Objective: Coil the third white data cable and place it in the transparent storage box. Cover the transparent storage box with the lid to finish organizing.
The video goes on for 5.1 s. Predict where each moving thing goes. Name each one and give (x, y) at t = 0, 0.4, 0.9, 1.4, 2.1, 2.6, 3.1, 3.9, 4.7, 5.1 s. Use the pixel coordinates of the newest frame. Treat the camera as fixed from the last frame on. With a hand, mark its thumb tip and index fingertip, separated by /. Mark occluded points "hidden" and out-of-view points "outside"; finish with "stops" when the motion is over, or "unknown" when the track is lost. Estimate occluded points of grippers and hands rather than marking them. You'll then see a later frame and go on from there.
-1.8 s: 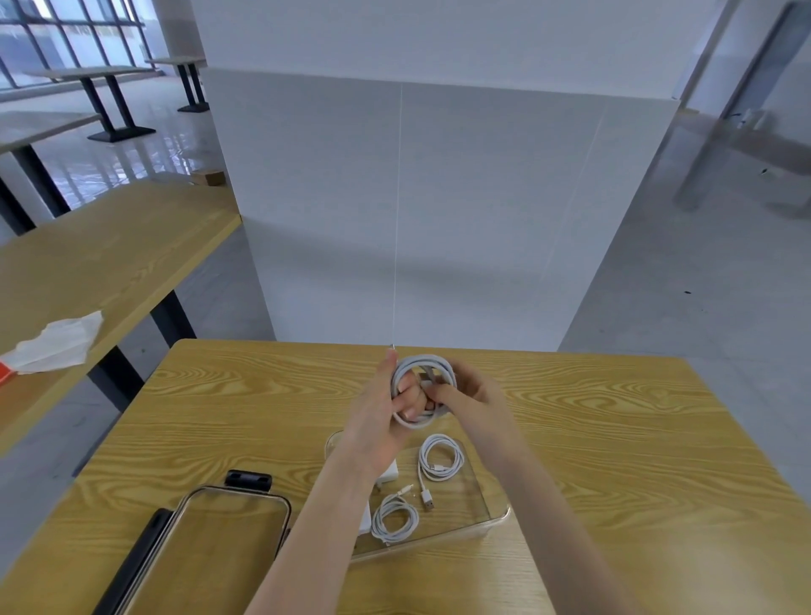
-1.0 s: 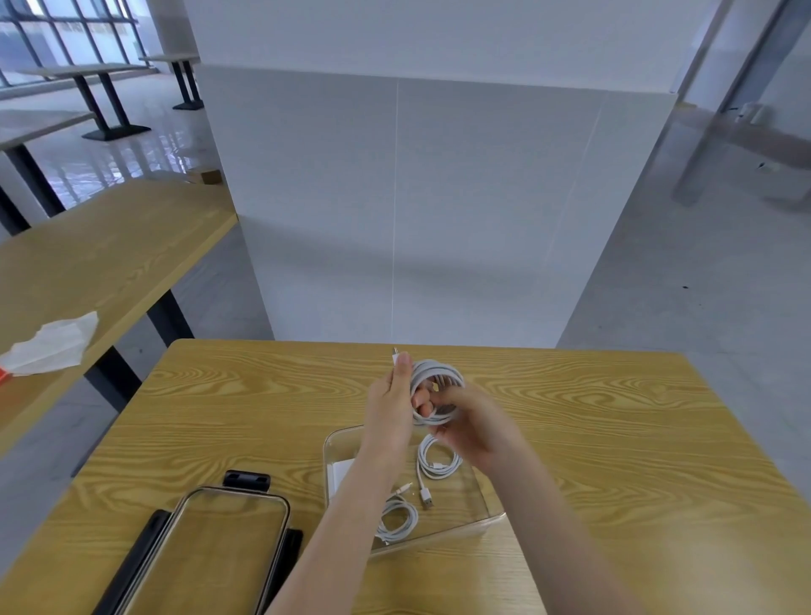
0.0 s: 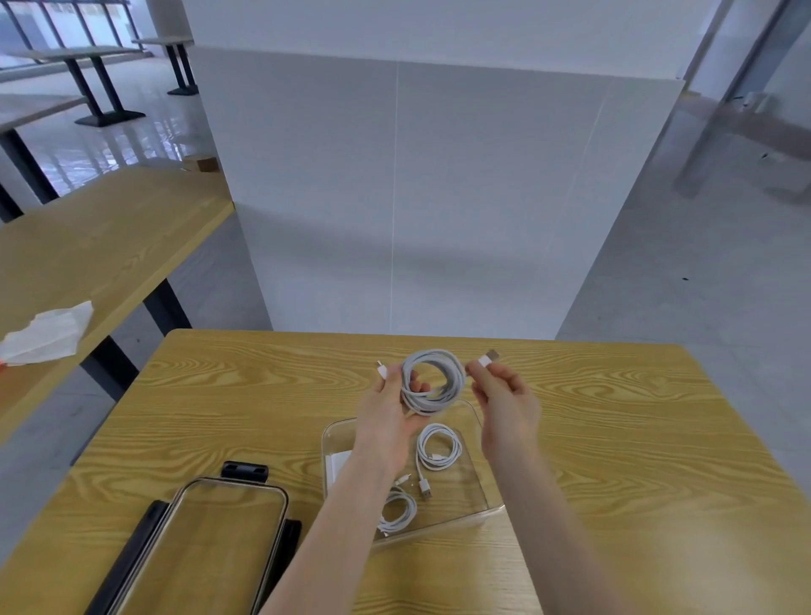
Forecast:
coiled white data cable: (432, 382) (432, 411) (447, 477) (444, 488) (443, 494) (442, 497) (441, 504) (443, 497) stops
transparent lid with black latches: (200, 553) (200, 553) (200, 553) (200, 553) (200, 553) (200, 553) (200, 553) (200, 553) (200, 582) (201, 584)
left hand: (401, 363)/(423, 375) (405, 384)/(423, 402) (448, 497)/(442, 493) (424, 508)/(452, 490) (427, 491)/(426, 484) (428, 486)/(421, 475) (426, 480)/(420, 480) (311, 463)/(308, 440) (124, 596)/(91, 582) (106, 595)/(93, 592)
right hand: (468, 368)/(486, 368) (437, 419)/(442, 399) (467, 460)/(454, 472) (478, 481)/(467, 481) (480, 478)/(466, 485) (474, 491)/(466, 490) (465, 494)/(464, 502) (355, 452)/(344, 444) (281, 558)/(305, 538) (274, 570)/(270, 583)

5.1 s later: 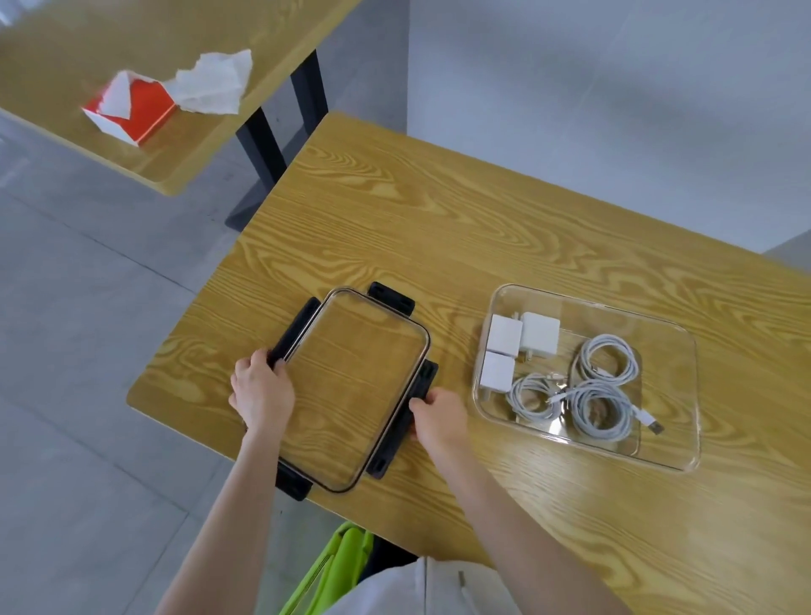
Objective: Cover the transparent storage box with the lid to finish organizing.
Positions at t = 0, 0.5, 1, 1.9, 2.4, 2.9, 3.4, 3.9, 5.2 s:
transparent lid with black latches: (350, 385) (377, 324) (588, 307) (669, 290) (615, 352) (589, 374) (584, 371) (593, 373) (592, 375)
left hand: (273, 359)/(261, 351) (285, 301)/(293, 315) (482, 276)/(480, 292) (596, 308)/(617, 273) (514, 312)/(523, 323) (489, 335)/(497, 375) (493, 328)/(503, 349) (506, 317)/(504, 332) (502, 322)/(502, 343)
right hand: (412, 401)/(406, 409) (458, 313)/(444, 326) (724, 328)/(723, 317) outside (769, 376)/(763, 377) (722, 388)/(719, 407) (713, 394)/(704, 398) (729, 415)/(726, 417) (726, 421)/(729, 409)

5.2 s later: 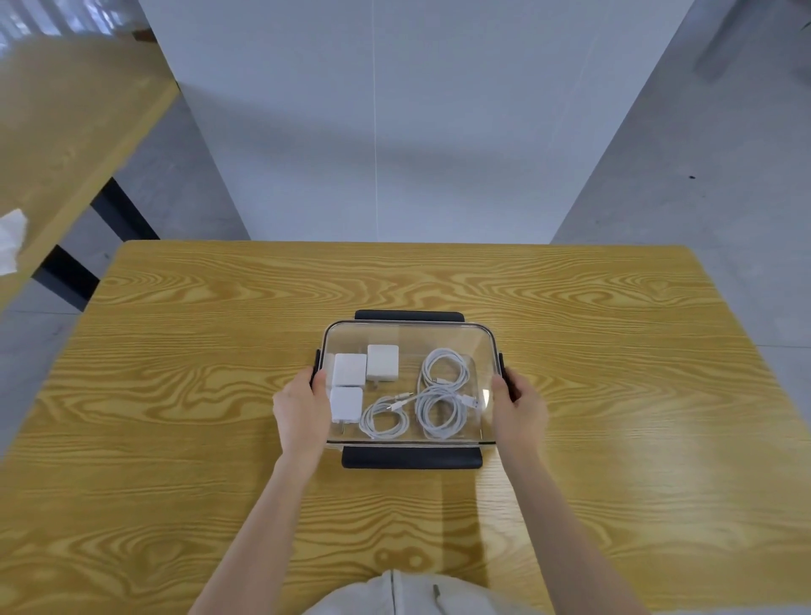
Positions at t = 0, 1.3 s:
left hand: (311, 372)/(321, 389) (416, 464)/(426, 411)
right hand: (500, 376)/(506, 365) (419, 327)/(425, 316)

